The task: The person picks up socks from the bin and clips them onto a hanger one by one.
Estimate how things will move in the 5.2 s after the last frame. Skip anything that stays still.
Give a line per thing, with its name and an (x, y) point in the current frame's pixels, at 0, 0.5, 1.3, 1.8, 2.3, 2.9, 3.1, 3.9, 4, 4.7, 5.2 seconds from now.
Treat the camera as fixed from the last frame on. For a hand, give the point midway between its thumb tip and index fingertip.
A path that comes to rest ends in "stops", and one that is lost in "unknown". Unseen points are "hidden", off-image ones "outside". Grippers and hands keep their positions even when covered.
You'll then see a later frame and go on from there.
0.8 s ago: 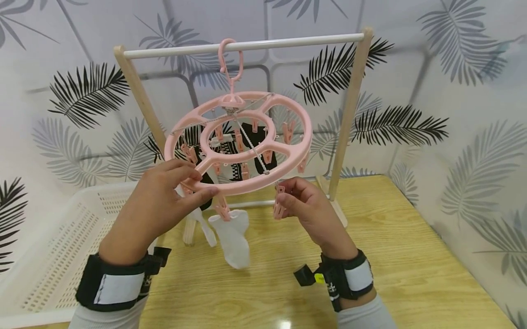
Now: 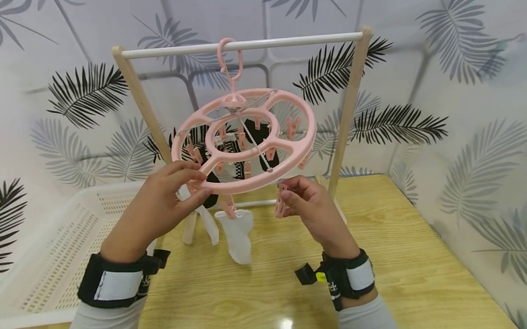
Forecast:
black sock with white stripes: hidden hidden (122, 255) (123, 260) (125, 265) (120, 270) (119, 268) (128, 223) (126, 220) (201, 248) (265, 254)
left hand: (213, 185) (202, 178) (143, 207) unknown

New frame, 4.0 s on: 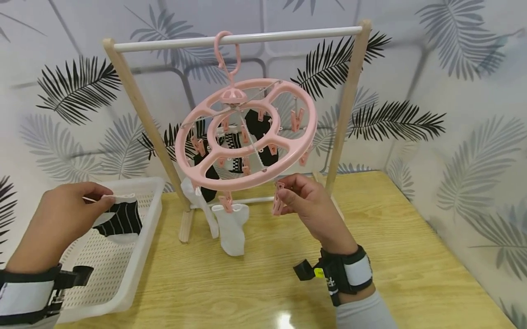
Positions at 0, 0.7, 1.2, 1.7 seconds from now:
black sock with white stripes: (120, 218) (197, 247) (262, 252) (272, 248)
left hand: (129, 195) (189, 208) (254, 223) (264, 222)

